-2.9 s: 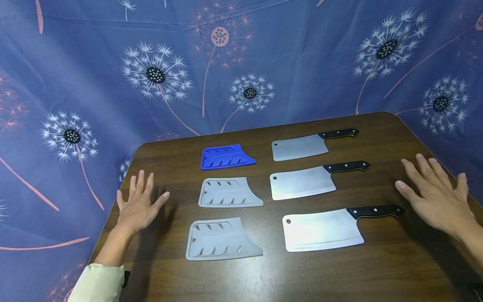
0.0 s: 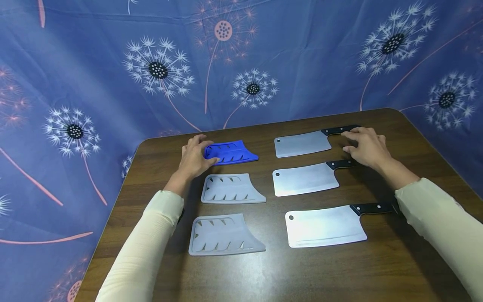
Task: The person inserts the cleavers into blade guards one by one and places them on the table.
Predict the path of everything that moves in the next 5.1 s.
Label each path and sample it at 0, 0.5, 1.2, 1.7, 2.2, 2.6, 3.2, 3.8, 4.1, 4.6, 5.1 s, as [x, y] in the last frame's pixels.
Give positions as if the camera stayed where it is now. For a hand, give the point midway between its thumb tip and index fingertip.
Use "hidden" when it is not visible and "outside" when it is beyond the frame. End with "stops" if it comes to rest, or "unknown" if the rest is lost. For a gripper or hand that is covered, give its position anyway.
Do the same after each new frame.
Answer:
blue blade guard: [228, 153] [228, 153] [228, 153] [228, 153] [228, 153] [230, 152] [231, 152] [232, 154] [232, 155] [231, 154] [230, 141]
steel cleaver with black handle: [312, 142] [312, 142] [312, 142] [312, 142] [312, 142] [312, 141] [312, 142] [310, 144] [308, 145] [310, 141] [311, 130]
left hand: [220, 152] [221, 150] [223, 151] [225, 152] [227, 152] [228, 153] [228, 153] [230, 154] [230, 155] [229, 155] [227, 142]
right hand: [350, 140] [347, 135] [342, 133] [343, 132] [341, 132] [338, 133] [337, 132] [334, 133] [334, 135] [339, 129] [347, 120]

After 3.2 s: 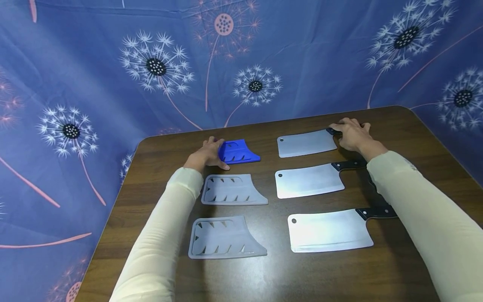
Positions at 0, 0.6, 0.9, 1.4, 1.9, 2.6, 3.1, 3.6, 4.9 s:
blue blade guard: [232, 153] [233, 154] [234, 155] [232, 155] [231, 141] [233, 131] [236, 127] stops
steel cleaver with black handle: [317, 142] [315, 144] [313, 145] [315, 141] [317, 130] [319, 121] stops
left hand: [230, 153] [231, 154] [231, 154] [230, 155] [229, 142] [229, 132] [231, 128] stops
right hand: [343, 131] [340, 133] [340, 134] [345, 129] [354, 119] [366, 111] [369, 107] stops

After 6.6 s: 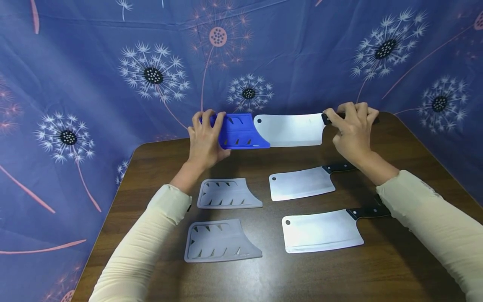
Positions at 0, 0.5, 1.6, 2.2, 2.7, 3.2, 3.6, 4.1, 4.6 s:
blue blade guard: [237, 132] [244, 136] [242, 138] [242, 140] [242, 136] [244, 135] [253, 135] [260, 138] [258, 139]
steel cleaver with black handle: [300, 130] [292, 134] [289, 135] [288, 138] [290, 134] [292, 133] [283, 131] [271, 136] [267, 138]
left hand: [232, 132] [236, 134] [236, 136] [236, 139] [237, 134] [241, 135] [248, 134] [254, 137] [253, 138]
right hand: [342, 116] [334, 118] [328, 120] [326, 124] [329, 118] [328, 117] [320, 117] [304, 123] [298, 125]

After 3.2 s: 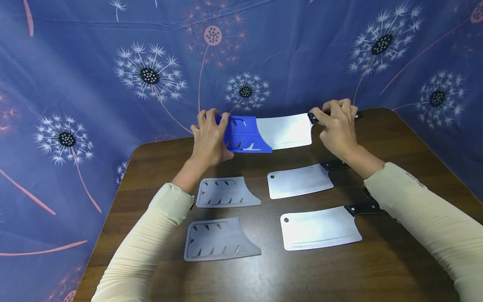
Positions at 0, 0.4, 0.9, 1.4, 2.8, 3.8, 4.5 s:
blue blade guard: [241, 134] [250, 133] [257, 136] [254, 137] [252, 146] [251, 150] [250, 153]
steel cleaver with black handle: [288, 131] [279, 129] [267, 135] [264, 136] [261, 144] [259, 149] [258, 151]
left hand: [238, 134] [244, 132] [251, 136] [250, 136] [249, 145] [249, 150] [248, 153]
right hand: [324, 115] [316, 115] [300, 121] [295, 123] [287, 133] [284, 138] [282, 141]

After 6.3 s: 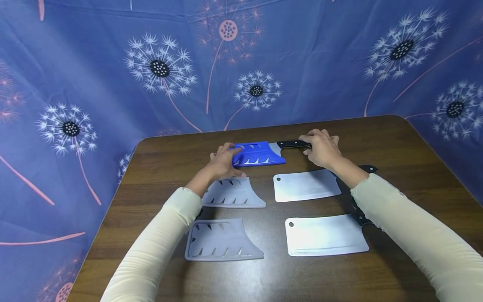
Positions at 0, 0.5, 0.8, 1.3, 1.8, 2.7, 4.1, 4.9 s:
gray blade guard: [230, 192] [230, 192] [230, 192] [230, 192] [230, 192] [232, 193] [235, 166] [236, 162]
steel cleaver with black handle: [317, 185] [317, 185] [317, 185] [317, 185] [317, 185] [318, 184] [322, 153] [320, 154]
left hand: [249, 162] [249, 168] [246, 176] [237, 188] [234, 194] [235, 194] [233, 168] [233, 165]
right hand: [309, 145] [325, 147] [332, 152] [343, 161] [347, 168] [348, 172] [370, 144] [368, 145]

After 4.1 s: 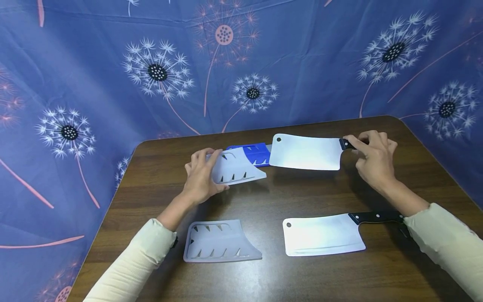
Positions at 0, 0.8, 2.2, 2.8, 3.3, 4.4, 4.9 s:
gray blade guard: [232, 167] [233, 163] [234, 163] [240, 162] [243, 166] [260, 170] [261, 174]
steel cleaver with black handle: [316, 154] [314, 155] [309, 158] [298, 159] [298, 163] [275, 166] [275, 171]
left hand: [230, 169] [230, 165] [231, 165] [237, 163] [240, 167] [259, 171] [260, 175]
right hand: [363, 144] [361, 145] [357, 149] [344, 148] [342, 148] [312, 153] [310, 158]

